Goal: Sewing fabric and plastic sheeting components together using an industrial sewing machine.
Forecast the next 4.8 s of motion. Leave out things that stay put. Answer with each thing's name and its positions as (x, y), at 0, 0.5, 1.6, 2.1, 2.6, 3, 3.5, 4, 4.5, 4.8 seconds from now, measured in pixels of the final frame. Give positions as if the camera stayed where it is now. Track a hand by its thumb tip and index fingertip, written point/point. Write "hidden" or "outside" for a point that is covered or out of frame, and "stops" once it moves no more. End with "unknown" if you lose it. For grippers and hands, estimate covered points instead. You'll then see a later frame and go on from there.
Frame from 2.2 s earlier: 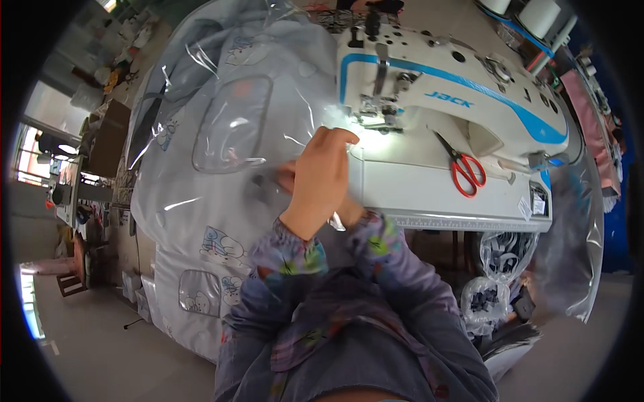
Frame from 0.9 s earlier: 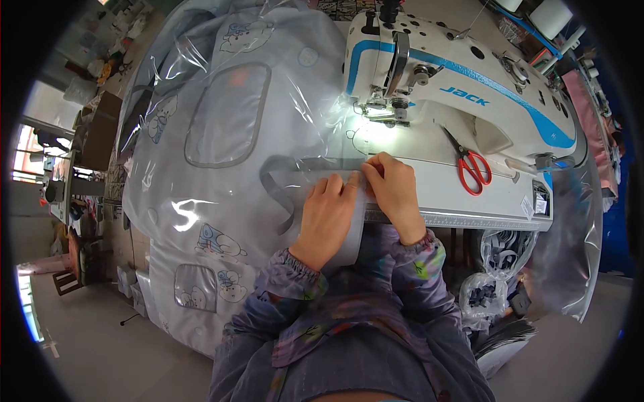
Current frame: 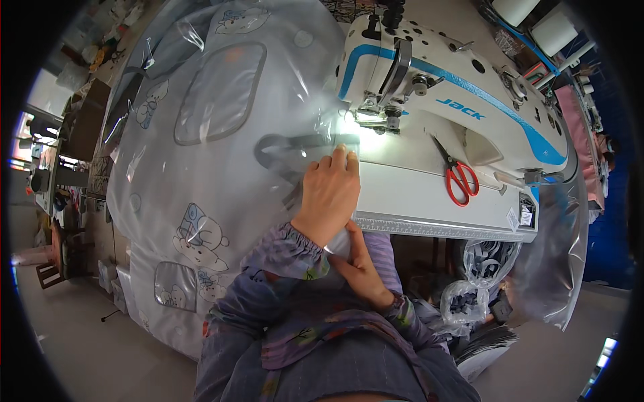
grey cartoon-print fabric cover with clear plastic: (231, 146) (236, 122) (244, 171) (240, 143) (239, 152) (239, 152) (239, 152) (239, 152) (239, 152) (242, 138)
red-handled scissors: (456, 172) (456, 172) (456, 172) (456, 172) (455, 170) (419, 245) (385, 261) (353, 250) (444, 191) (444, 191)
left hand: (346, 178)/(349, 155) (339, 192)/(344, 165) (316, 284)/(334, 269) (306, 271)/(319, 257) (337, 283)/(344, 274) (345, 253)/(355, 252) (347, 254)/(356, 256) (320, 277)/(322, 280) (289, 277)/(282, 270) (323, 243)/(335, 227)
right hand: (331, 260)/(339, 216) (323, 243)/(322, 225) (349, 263)/(360, 243) (342, 263)/(345, 232) (463, 194)/(468, 173) (429, 267)/(413, 231) (393, 281)/(377, 256) (367, 262)/(353, 239) (367, 239)/(375, 216) (349, 236)/(361, 221)

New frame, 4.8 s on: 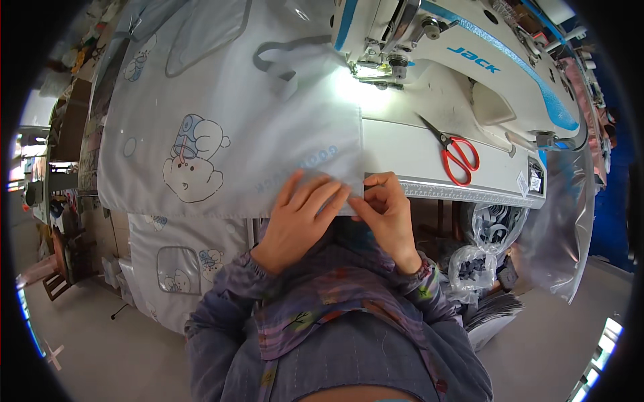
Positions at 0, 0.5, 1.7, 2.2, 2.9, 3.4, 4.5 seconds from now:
grey cartoon-print fabric cover with clear plastic: (229, 106) (229, 88) (227, 36) (235, 29) (231, 101) (239, 109) (202, 151)
left hand: (326, 211)/(339, 193) (322, 202)/(340, 184) (329, 101)/(342, 95) (277, 76)/(296, 58) (259, 256)/(263, 251) (166, 138)/(168, 136) (354, 125)/(354, 96)
right hand: (354, 201)/(366, 185) (354, 188)/(353, 162) (396, 131)/(397, 108) (454, 144)/(458, 130) (334, 244)/(323, 230) (416, 227)/(409, 204) (344, 282)/(329, 255)

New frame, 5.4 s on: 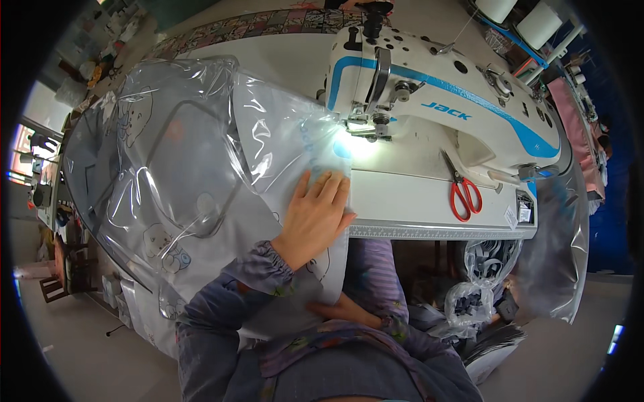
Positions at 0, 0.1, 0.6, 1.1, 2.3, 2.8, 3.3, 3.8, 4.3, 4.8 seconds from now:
grey cartoon-print fabric cover with clear plastic: (216, 186) (216, 188) (218, 189) (218, 176) (222, 160) (219, 169) (215, 153) (217, 140) (212, 126) (208, 119)
left hand: (351, 216)/(347, 182) (351, 213)/(346, 180) (355, 207)/(349, 171) (348, 196)/(346, 159) (198, 260)/(202, 244) (206, 299)/(211, 288) (217, 285)/(226, 275) (227, 254)/(236, 244) (232, 219)/(240, 208) (238, 191)/(247, 176)
right hand: (310, 308)/(303, 289) (312, 307)/(304, 289) (310, 301)/(303, 284) (306, 289)/(300, 285) (327, 246)/(319, 228) (343, 161)/(342, 144) (346, 165)/(346, 145) (347, 167)/(346, 146) (347, 167)/(346, 146) (352, 161)/(345, 146)

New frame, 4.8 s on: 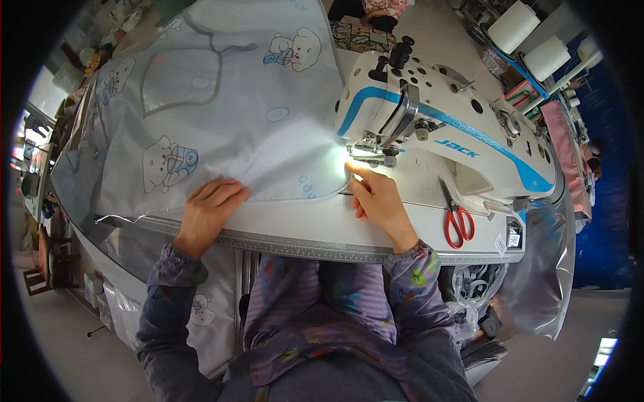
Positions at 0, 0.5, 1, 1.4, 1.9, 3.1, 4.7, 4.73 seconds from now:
grey cartoon-print fabric cover with clear plastic: (206, 126) (204, 136) (206, 167) (198, 183) (200, 231) (223, 191) (216, 202) (216, 202)
left hand: (233, 206)/(243, 191) (260, 230)/(274, 209) (331, 239)/(336, 221) (339, 218)/(345, 206) (330, 242)/(331, 204) (286, 172)/(292, 153) (386, 279)/(399, 258) (399, 289)/(414, 267)
right hand: (352, 182)/(345, 166) (352, 182)/(343, 165) (354, 196)/(347, 180) (259, 310)/(231, 290) (303, 331)/(283, 339) (364, 293)/(359, 292) (454, 301)/(452, 304) (447, 296)/(446, 299)

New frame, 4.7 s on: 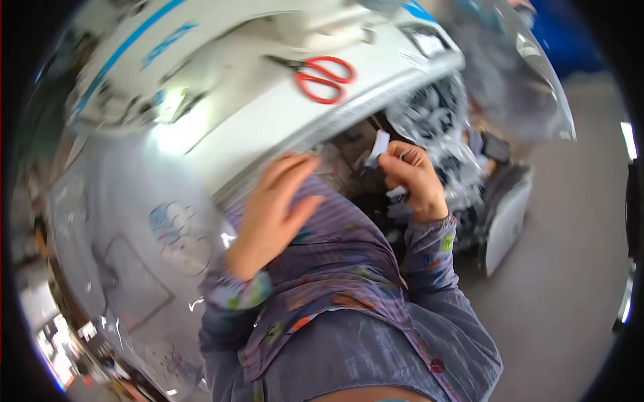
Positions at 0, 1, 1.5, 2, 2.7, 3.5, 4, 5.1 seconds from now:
grey cartoon-print fabric cover with clear plastic: (136, 246) (136, 246) (136, 246) (130, 244) (128, 242) (114, 227) (119, 230) (121, 232)
grey strap tab with black buckle: (376, 149) (196, 165) (190, 156) (173, 159) (158, 156) (143, 145) (141, 142) (144, 133)
grey strap tab with black buckle: (396, 193) (249, 87) stops
left hand: (299, 196)/(294, 162) (189, 171)/(199, 170) (184, 163)/(183, 160) (190, 171)/(187, 155) (190, 160)/(182, 143) (178, 143)/(170, 133) (159, 155)/(160, 142) (196, 152)/(178, 135)
right hand: (385, 158)/(388, 163) (197, 150)/(198, 155) (192, 148)/(201, 150) (198, 137)/(192, 129) (203, 132)/(187, 130) (403, 64)/(410, 62) (189, 149)/(188, 144) (209, 139)/(201, 136)

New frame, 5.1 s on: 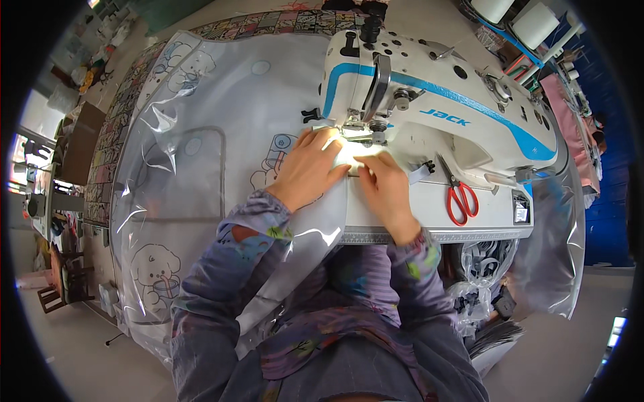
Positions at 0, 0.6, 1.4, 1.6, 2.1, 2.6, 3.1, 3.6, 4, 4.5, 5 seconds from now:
grey cartoon-print fabric cover with clear plastic: (221, 171) (212, 226) (212, 213) (209, 198) (209, 198) (213, 182) (212, 167) (209, 174) (199, 201) (221, 179) (217, 206)
grey strap tab with black buckle: (316, 119) (322, 108) (313, 111) (318, 108) (316, 108) (316, 87) (315, 63) (317, 49) (301, 51) (319, 51) (302, 54)
small white label: hidden hidden hidden hidden hidden (322, 104) (320, 76) hidden hidden hidden (313, 62)
left hand: (345, 176)/(343, 150) (139, 324)/(137, 323) (180, 297)/(200, 289) (163, 283)/(171, 267) (151, 315)/(157, 319) (121, 293)/(131, 307) (110, 252)/(118, 266) (197, 236)/(198, 222) (155, 306)/(156, 291) (145, 295)/(139, 284) (147, 359)/(134, 352)
right hand: (363, 176)/(358, 167) (295, 275)/(282, 262) (339, 309)/(327, 310) (339, 307)/(327, 309) (342, 166)/(339, 148) (340, 170)/(343, 147) (340, 177)/(341, 154) (344, 173)/(344, 149) (338, 211)/(331, 176) (361, 219)/(361, 174) (343, 177)/(341, 152)

